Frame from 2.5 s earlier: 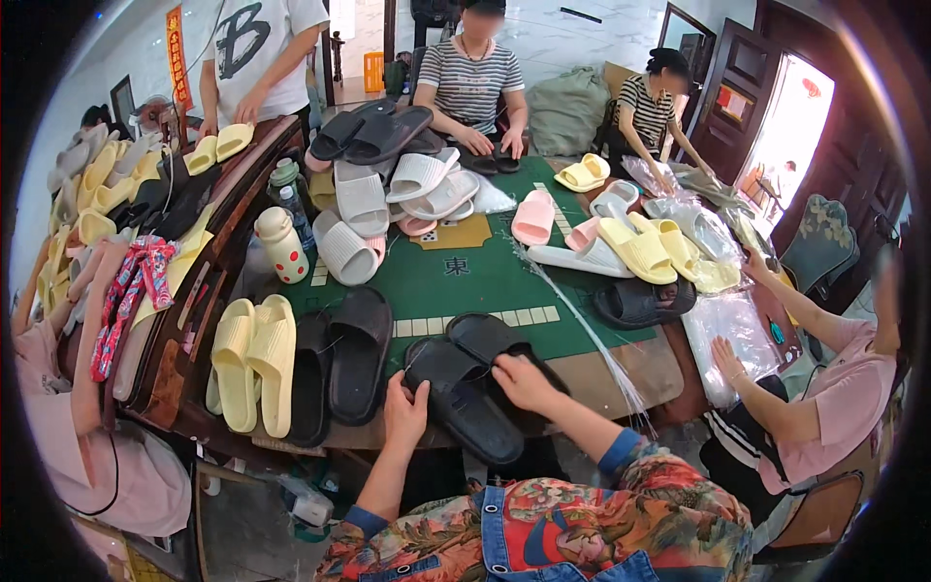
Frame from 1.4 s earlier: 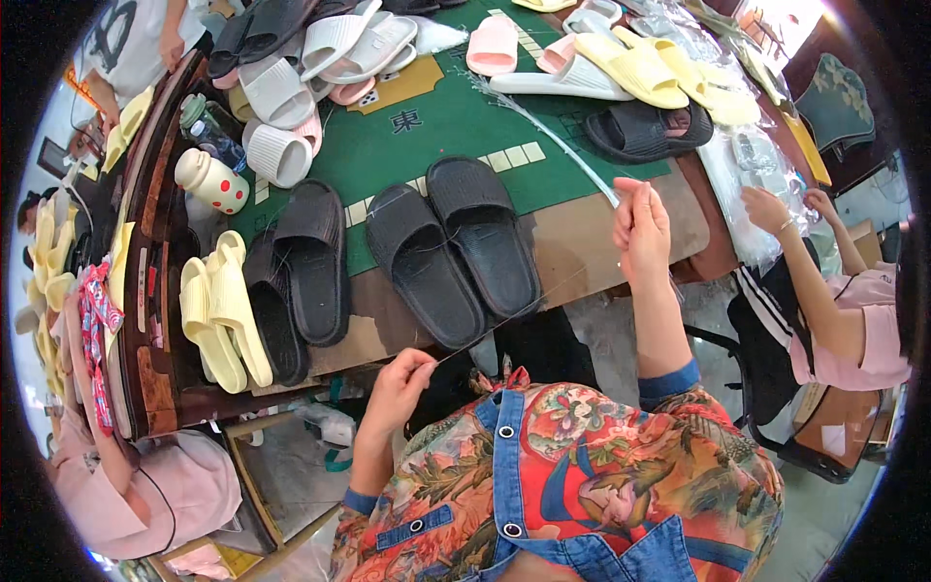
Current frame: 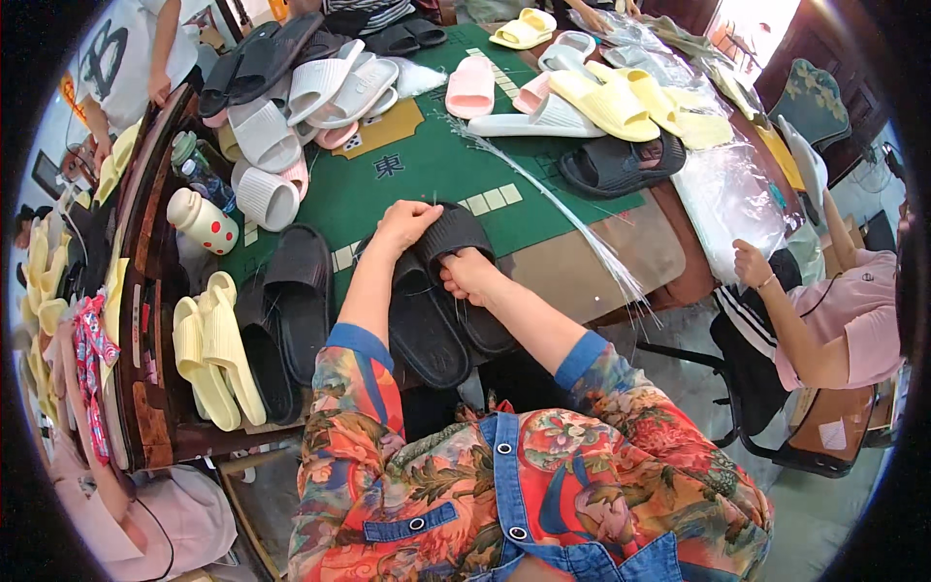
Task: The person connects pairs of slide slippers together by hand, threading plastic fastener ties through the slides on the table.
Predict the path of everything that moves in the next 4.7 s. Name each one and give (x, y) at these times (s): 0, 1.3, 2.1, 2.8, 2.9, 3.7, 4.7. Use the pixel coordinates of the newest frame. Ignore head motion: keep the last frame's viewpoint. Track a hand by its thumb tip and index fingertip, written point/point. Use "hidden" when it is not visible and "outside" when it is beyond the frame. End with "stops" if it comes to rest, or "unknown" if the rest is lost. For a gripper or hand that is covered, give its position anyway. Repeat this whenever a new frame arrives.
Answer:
black slide slipper: (425, 327) (418, 332) (417, 308) (414, 308) (414, 309) (434, 327) (434, 327)
black slide slipper: (468, 269) (485, 284) stops
needle with clear plastic thread: (435, 204) (385, 271) (396, 264) (402, 264) (402, 264) (410, 266) (432, 219)
left hand: (440, 207)/(432, 217) (370, 260)/(375, 270) (391, 266)/(391, 269) (399, 266)/(398, 273) (399, 265)/(398, 272) (401, 265)/(399, 268) (393, 221)/(397, 228)
right hand: (441, 257)/(434, 261) (423, 322)/(421, 323) (406, 301)/(408, 296) (411, 288)/(412, 290) (410, 288)/(413, 290) (470, 325)/(458, 298) (854, 451)/(806, 497)

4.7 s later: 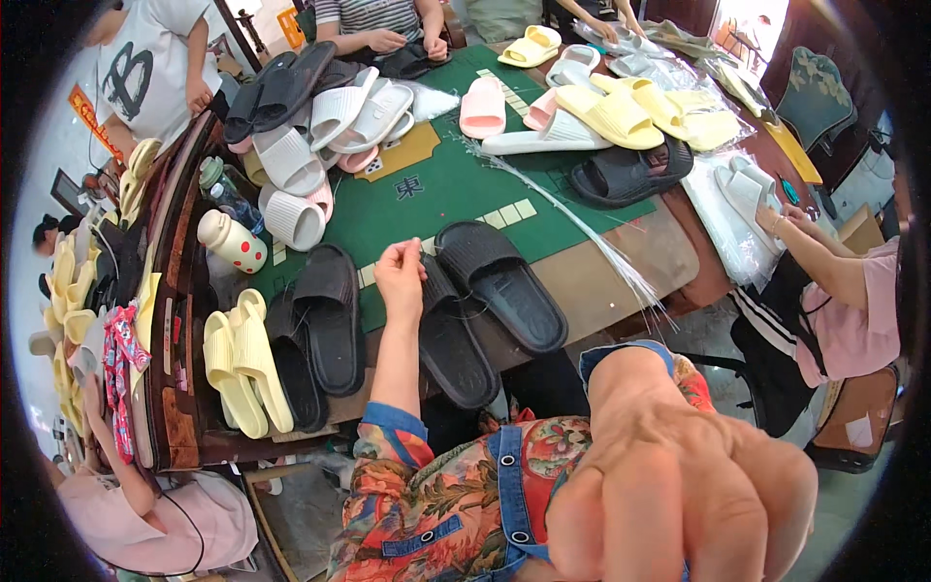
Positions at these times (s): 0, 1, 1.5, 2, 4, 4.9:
black slide slipper: (452, 338) (452, 338) (452, 338) (452, 338) (443, 346) (398, 318)
black slide slipper: (502, 285) (502, 285) (502, 285) (502, 285) (502, 285) (464, 314)
needle with clear plastic thread: (425, 242) (409, 249) (401, 251) (415, 247) (440, 214) (500, 276)
left hand: (401, 247)/(406, 254) (400, 253)/(390, 247) (395, 253)/(389, 250) (401, 253)/(402, 253) (470, 274)/(448, 255) (457, 305)/(427, 308)
right hand: (791, 398)/(726, 446) (416, 235)/(411, 226) (409, 255)/(411, 255) (426, 248)/(416, 233) (449, 220)/(450, 224) (505, 272)/(509, 272)

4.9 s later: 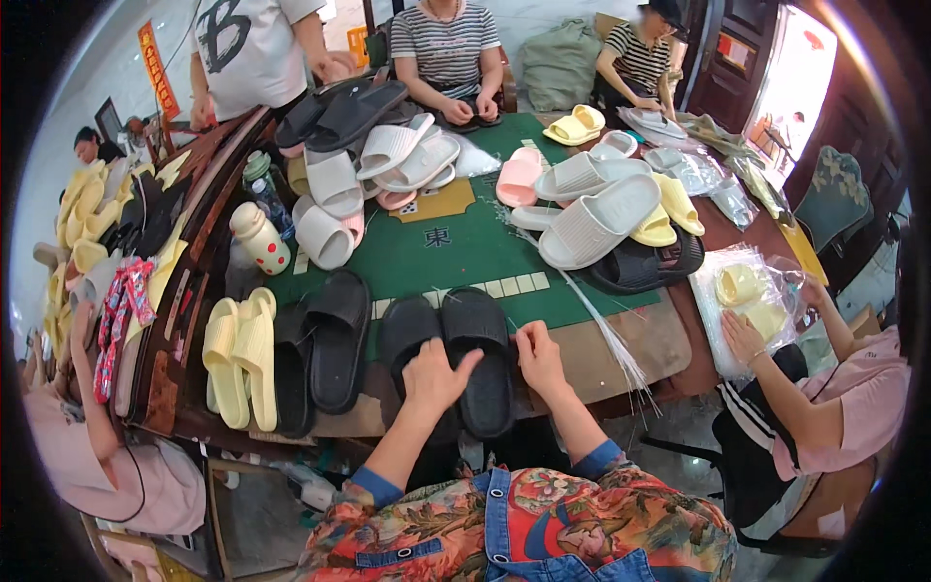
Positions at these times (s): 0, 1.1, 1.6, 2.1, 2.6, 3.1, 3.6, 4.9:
black slide slipper: (413, 349) (207, 313) (208, 331) (208, 331) (208, 331) (208, 331) hidden hidden
black slide slipper: (479, 361) (247, 337) (255, 324) (255, 324) (255, 324) (255, 324) hidden hidden
light grey slide slipper: (599, 221) (599, 221) (599, 221) (584, 231) (558, 224) (466, 378) (462, 373) (437, 364)
light grey slide slipper: (585, 176) (585, 176) (585, 176) (571, 177) (581, 169) (511, 332) (508, 326) (489, 340)
needle with clear plastic thread: (515, 335) (511, 327) (448, 327) (405, 311) (405, 305) (362, 339) (404, 318) (598, 326)
left hand: (469, 352)/(440, 348) (221, 324)/(210, 320) (479, 369)/(484, 350) (411, 321)/(415, 324) (412, 322)/(418, 326) (386, 358)/(393, 349) (413, 327)/(417, 330) (390, 399)/(389, 404)
right hand: (521, 332)/(525, 333) (518, 336)/(519, 339) (458, 342)/(460, 333) (598, 211)/(603, 159) (567, 196)/(571, 184) (473, 357)/(491, 325) (477, 355)/(484, 345) (612, 316)/(599, 318)

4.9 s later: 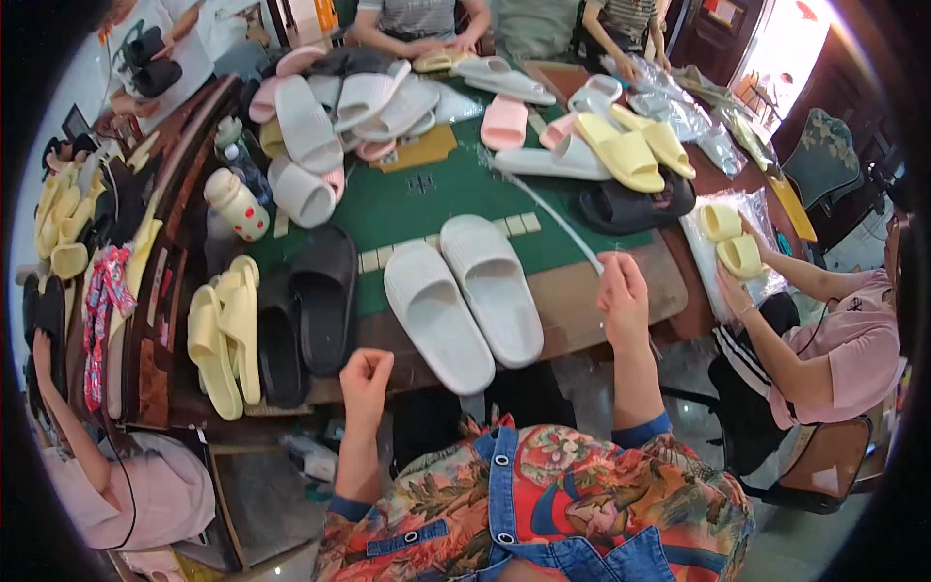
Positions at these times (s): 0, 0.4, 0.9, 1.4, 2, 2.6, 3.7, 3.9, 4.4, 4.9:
light grey slide slipper: (492, 290) (492, 290) (492, 290) (492, 290) (492, 290) (506, 277) (490, 299) stops
needle with clear plastic thread: (599, 268) (468, 350) (448, 339) (416, 286) (464, 280) (478, 237) (422, 233) (419, 239) (432, 229) (427, 231)
left hand: (389, 355)/(388, 361) (450, 347)/(442, 345) (390, 257)/(387, 254) (417, 253)/(407, 262) (438, 206)/(428, 211) (472, 240)/(457, 249) (408, 229)/(417, 230) (401, 226)/(391, 216) (424, 230)/(423, 224) (429, 234)/(427, 246)
right hand: (614, 258)/(600, 259) (478, 362)/(469, 374) (460, 337)/(459, 344) (416, 293)/(414, 290) (499, 283)/(480, 287) (487, 246)/(475, 240) (421, 242)/(417, 235) (426, 244)/(426, 244) (439, 227)/(439, 233) (428, 225)/(435, 225)

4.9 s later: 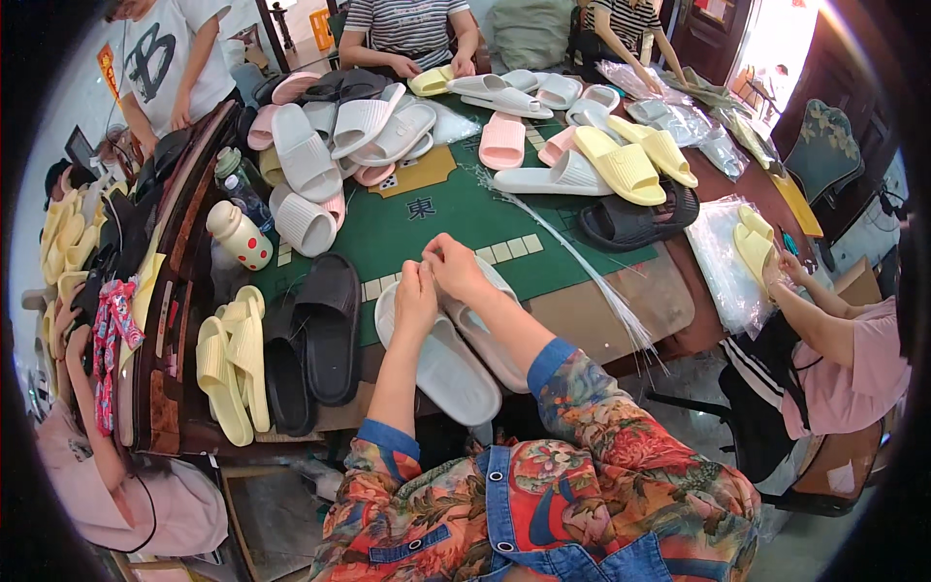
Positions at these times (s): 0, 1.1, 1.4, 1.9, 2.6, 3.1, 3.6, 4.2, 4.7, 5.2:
light grey slide slipper: (447, 364) (447, 364) (447, 364) (447, 364) (439, 359) (439, 356) (425, 353) (218, 334) (205, 346) (205, 348)
light grey slide slipper: (489, 329) (489, 329) (489, 329) (489, 329) (489, 329) (489, 329) (480, 323) (282, 318) (246, 338) (247, 336)
needle with clear plastic thread: (425, 259) (420, 265) (422, 265) (427, 259) (476, 225) (493, 255) (507, 283) (517, 284) (505, 290) (446, 297)
left hand: (426, 262)/(425, 274) (413, 265)/(418, 266) (412, 267)/(419, 269) (418, 267)/(421, 268) (480, 308)/(454, 266) (480, 305)/(457, 274) (466, 342)/(440, 343) (254, 316)/(243, 319) (224, 334)/(214, 322) (475, 329)/(474, 306)
right hand: (426, 253)/(433, 251) (428, 268)/(428, 268) (430, 269)/(430, 268) (435, 262)/(435, 263) (477, 227)/(476, 228) (739, 219)/(735, 220) (515, 285)/(511, 282) (532, 284)/(519, 285) (517, 290)/(506, 289) (467, 312)/(455, 296)

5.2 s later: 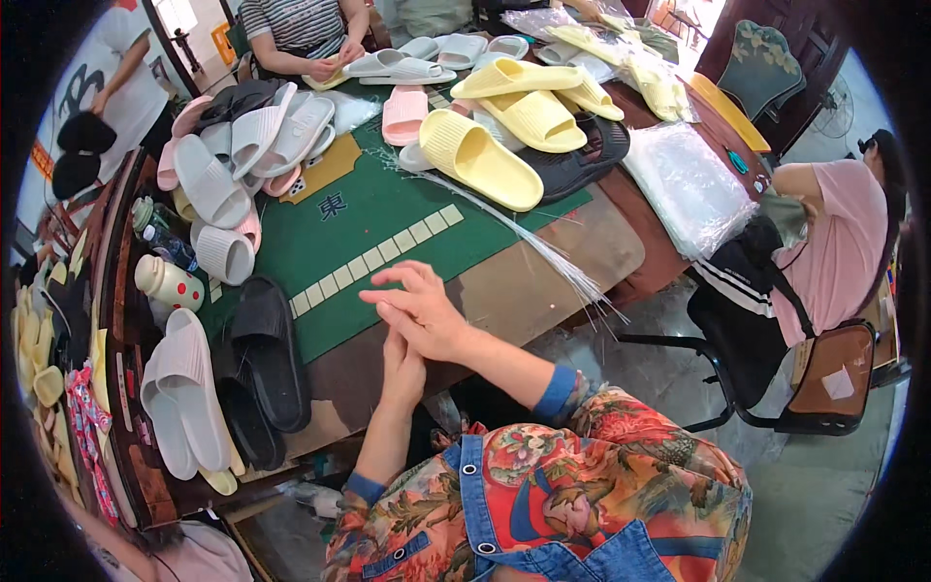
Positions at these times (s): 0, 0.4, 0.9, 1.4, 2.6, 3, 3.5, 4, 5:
yellow slide slipper: (480, 160) (464, 151) (473, 136) (392, 330) (379, 331) (376, 328) (368, 333) stops
yellow slide slipper: (516, 79) (516, 79) (518, 76) (432, 264) (401, 275) (398, 274) (408, 286) stops
needle with clear plastic thread: (367, 295) (375, 284) (371, 285) (287, 352) (328, 319) (363, 321) (420, 324) (486, 238) (363, 413)
left hand: (405, 321)/(400, 296) (374, 302)/(377, 305) (373, 302)/(379, 305) (311, 359)/(311, 346) (354, 338)/(328, 317) (344, 339)/(324, 323) (405, 365)/(412, 368) (348, 405)/(350, 406) (358, 420)/(353, 421)
right hand: (390, 306)/(375, 292) (481, 157)/(491, 123) (484, 101)/(492, 71) (411, 290)/(399, 265) (416, 325)/(415, 296) (410, 317)/(411, 292) (454, 258)/(448, 269) (499, 225)/(490, 232) (372, 406)/(380, 409)

